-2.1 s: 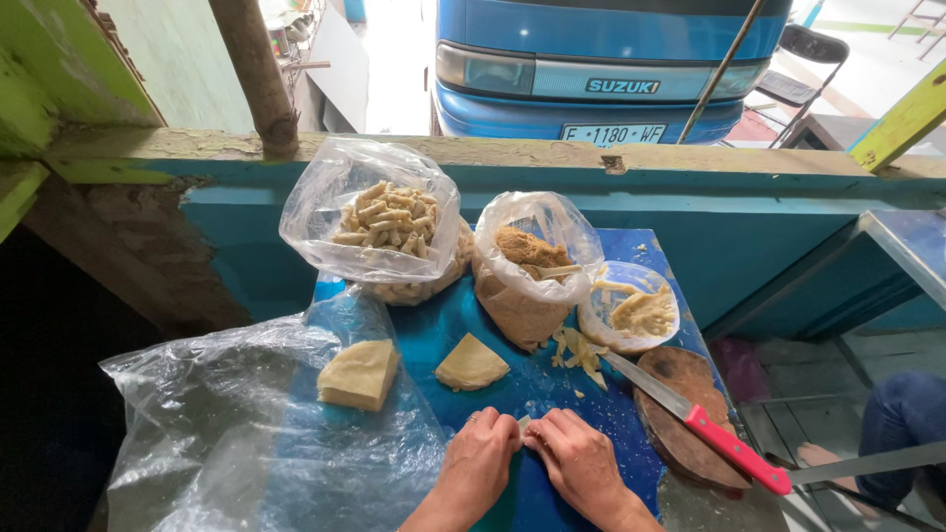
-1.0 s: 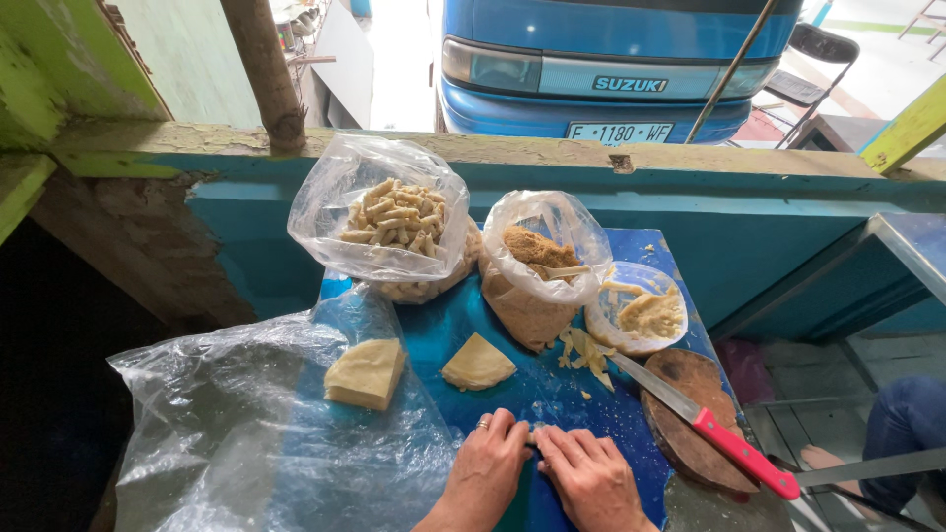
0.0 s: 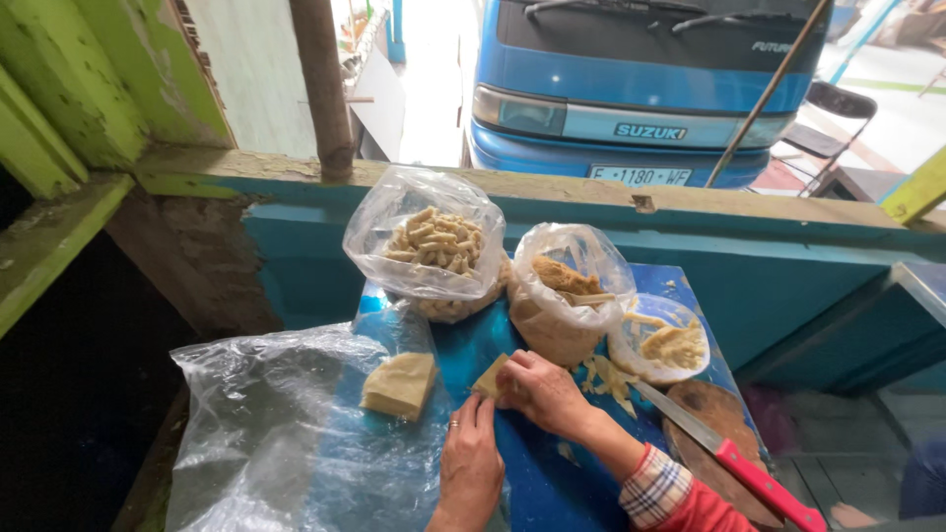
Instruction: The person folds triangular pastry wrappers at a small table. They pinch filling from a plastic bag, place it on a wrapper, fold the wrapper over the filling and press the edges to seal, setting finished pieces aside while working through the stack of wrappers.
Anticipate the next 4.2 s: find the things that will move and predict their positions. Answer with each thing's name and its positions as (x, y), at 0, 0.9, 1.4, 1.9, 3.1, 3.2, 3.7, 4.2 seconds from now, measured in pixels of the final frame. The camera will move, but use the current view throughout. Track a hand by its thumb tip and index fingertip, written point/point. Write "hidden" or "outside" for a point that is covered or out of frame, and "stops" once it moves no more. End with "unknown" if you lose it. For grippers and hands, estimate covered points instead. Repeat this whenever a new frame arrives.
triangular pastry wrapper: (492, 377) (566, 365) (557, 454) stops
small plastic spoon: (587, 299) (587, 299) (587, 299) (587, 299) (587, 299) (587, 299) (587, 299) (600, 283)
left hand: (484, 437)/(488, 399) (495, 447)/(502, 395) (537, 483)/(541, 473) (533, 483)/(539, 469) (529, 491)/(537, 479) (529, 490)/(537, 476) (528, 491)/(534, 477) (529, 491)/(537, 469)
right hand: (499, 401)/(503, 382) (576, 377)/(570, 367) (609, 427)/(605, 401) (647, 374)/(648, 361) (589, 432)/(555, 417) (585, 457)/(546, 436) (612, 335)/(604, 311) (600, 278)/(605, 280)

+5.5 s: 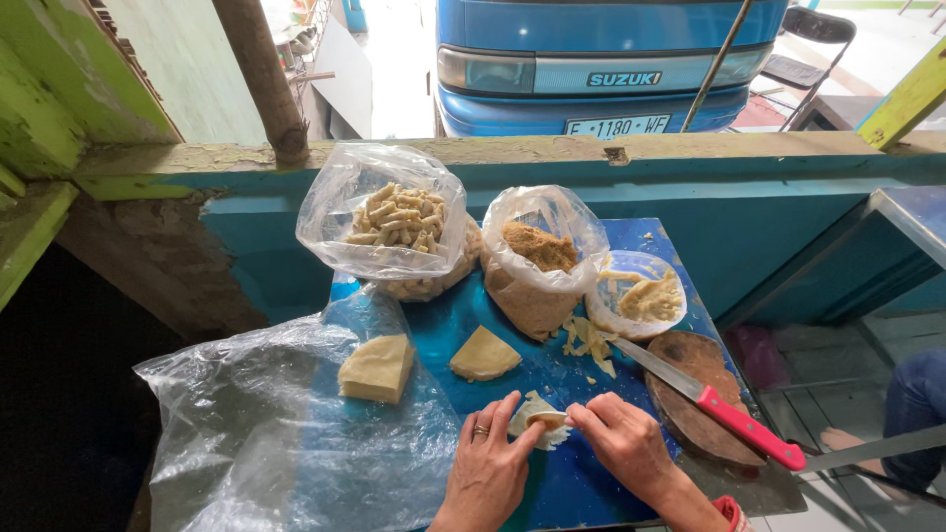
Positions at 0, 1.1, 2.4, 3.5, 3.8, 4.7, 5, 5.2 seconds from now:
triangular pastry wrapper: (538, 420) (538, 420) (538, 415) (537, 407) (542, 425) (537, 412) (530, 393) hidden
small plastic spoon: (556, 420) (572, 251) stops
left hand: (520, 456)/(539, 420) (513, 434)/(506, 426) (531, 428)/(525, 425) (534, 429)/(531, 431) (536, 435)/(530, 435) (526, 435)/(533, 409) (512, 422)/(519, 398) (514, 428)/(522, 405)
right hand: (576, 422)/(575, 413) (574, 304)/(576, 280) (547, 452)/(545, 424) (545, 425)/(548, 421) (554, 438)/(555, 427) (559, 431)/(549, 408) (541, 405)/(538, 384) (512, 309)/(510, 299)

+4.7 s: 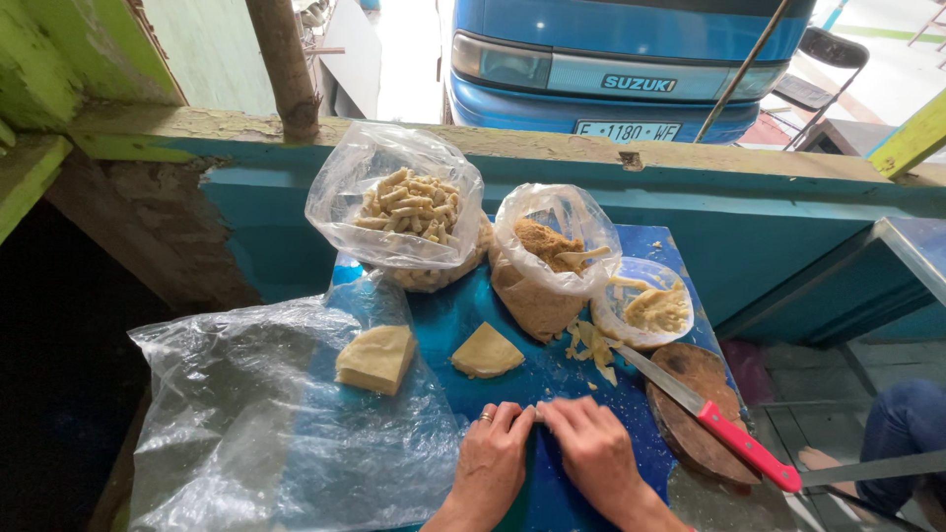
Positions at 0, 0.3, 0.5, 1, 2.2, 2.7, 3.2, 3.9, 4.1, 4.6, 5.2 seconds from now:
triangular pastry wrapper: (534, 414) (528, 394) hidden hidden hidden hidden hidden hidden hidden hidden hidden
triangular pastry wrapper: hidden hidden (485, 350) (471, 355) (539, 419) (541, 430) stops
small plastic spoon: (584, 256) (584, 256) (584, 256) (584, 256) (584, 256) (584, 256) (584, 256) (584, 256) (584, 256) (573, 252) (584, 302)
left hand: (519, 435)/(528, 409) (506, 421)/(515, 397) (507, 427)/(518, 405) (508, 432)/(522, 408) (511, 429)/(523, 407) (507, 432)/(519, 414) (516, 444)/(518, 438) (506, 439)/(509, 437) (513, 438)/(510, 433) (506, 431)/(506, 420) (498, 425)/(505, 406)
right hand: (552, 433)/(544, 410) (536, 406)/(535, 385) (518, 308)/(516, 298) (482, 362)/(480, 344) (556, 441)/(540, 417) (646, 334)/(648, 325) (643, 343)/(635, 320) (599, 407)/(550, 388) (597, 330)/(593, 300) (573, 257)/(576, 260) (606, 296)/(596, 297)

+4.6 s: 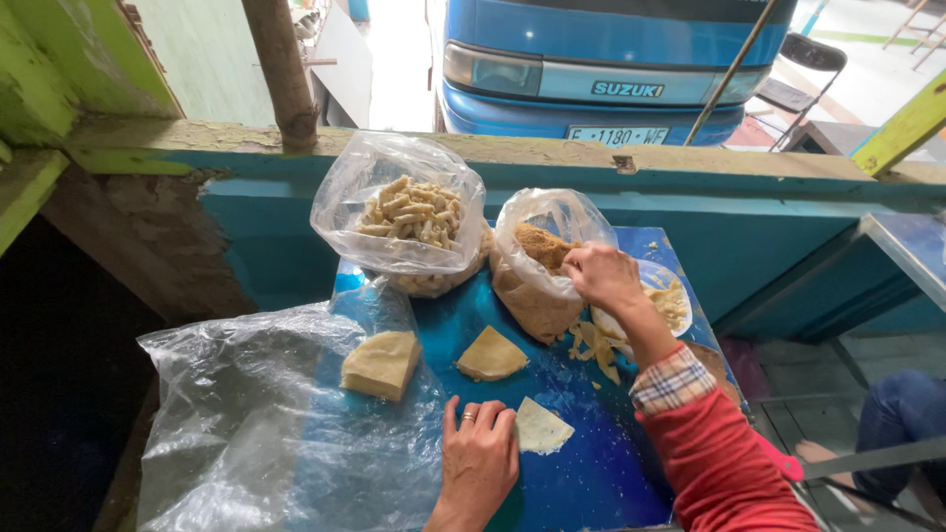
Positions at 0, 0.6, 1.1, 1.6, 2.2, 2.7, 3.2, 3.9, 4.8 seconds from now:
small plastic spoon: (572, 256) (585, 305) (556, 416) (574, 391) (582, 266) stops
left hand: (511, 434)/(510, 423) (503, 428)/(509, 408) (525, 453)/(541, 428) (519, 449)/(527, 429) (509, 441)/(505, 425) (510, 438)/(506, 433) (512, 436)/(510, 416) (523, 449)/(521, 427) (517, 429)/(512, 419)
right hand: (572, 260)/(575, 263) (606, 298)/(596, 299) (569, 410)/(563, 407) (588, 381)/(582, 382) (577, 263)/(583, 241) (562, 434)/(566, 425) (554, 437)/(557, 424) (541, 458)/(539, 436) (538, 452)/(534, 436)

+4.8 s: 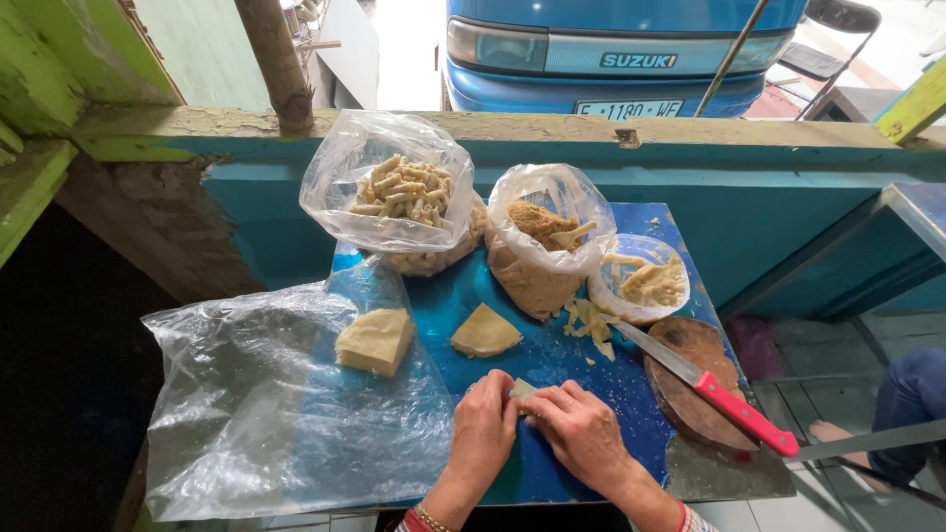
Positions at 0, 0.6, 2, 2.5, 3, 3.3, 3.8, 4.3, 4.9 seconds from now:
triangular pastry wrapper: (522, 393) (530, 400) (520, 340) hidden hidden hidden hidden hidden hidden
triangular pastry wrapper: hidden hidden (479, 336) (479, 336) (496, 317) (564, 312) (543, 407) stops
left hand: (514, 398)/(509, 388) (519, 400)/(515, 401) (516, 390)/(511, 386) (509, 399)/(511, 389) (494, 393)/(496, 340) (480, 393)/(486, 349) (520, 435)/(527, 421) (517, 432)/(523, 418) (513, 435)/(522, 411)
right hand: (534, 420)/(530, 404) (536, 420)/(536, 412) (529, 349)/(526, 338) (484, 336)/(483, 319) (502, 309)/(497, 310) (564, 311)/(559, 302) (604, 358)/(599, 332) (662, 312)/(663, 296) (574, 395)/(541, 379)

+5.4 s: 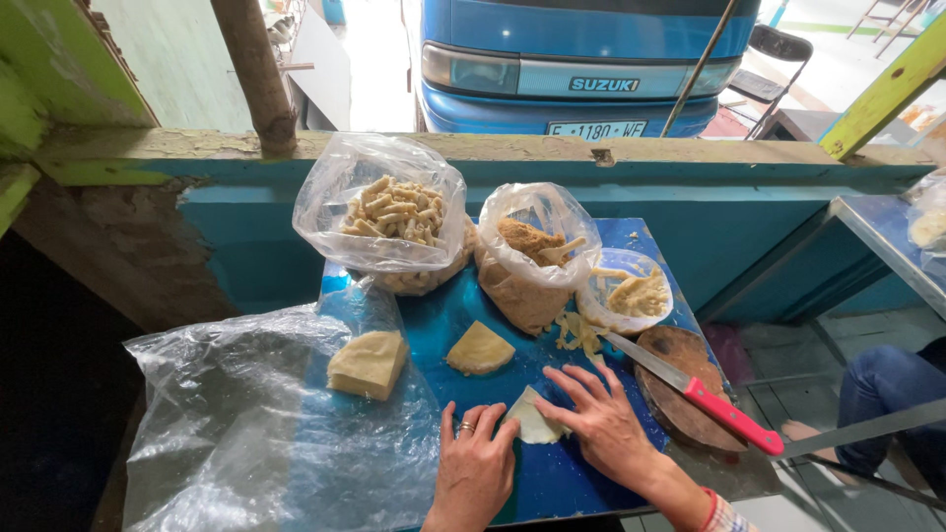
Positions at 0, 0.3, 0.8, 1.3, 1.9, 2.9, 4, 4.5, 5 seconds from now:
small plastic spoon: (563, 250) (563, 250) (553, 252) (571, 312) (548, 405) (542, 245) (547, 253) stops
left hand: (508, 447)/(515, 422) (507, 448)/(515, 422) (506, 448)/(513, 427) (499, 437)/(510, 413) (506, 444)/(529, 413) (501, 430)/(492, 422) (513, 443)/(515, 424) (514, 421)/(514, 423) (518, 434)/(513, 432)
right hand: (576, 419)/(537, 401) (581, 269)/(578, 244) (558, 243)/(558, 242) (589, 304)/(581, 306) (559, 400)/(554, 396) (535, 244)/(542, 225) (533, 449)/(535, 416) (522, 419)/(528, 414) (524, 429)/(527, 422)

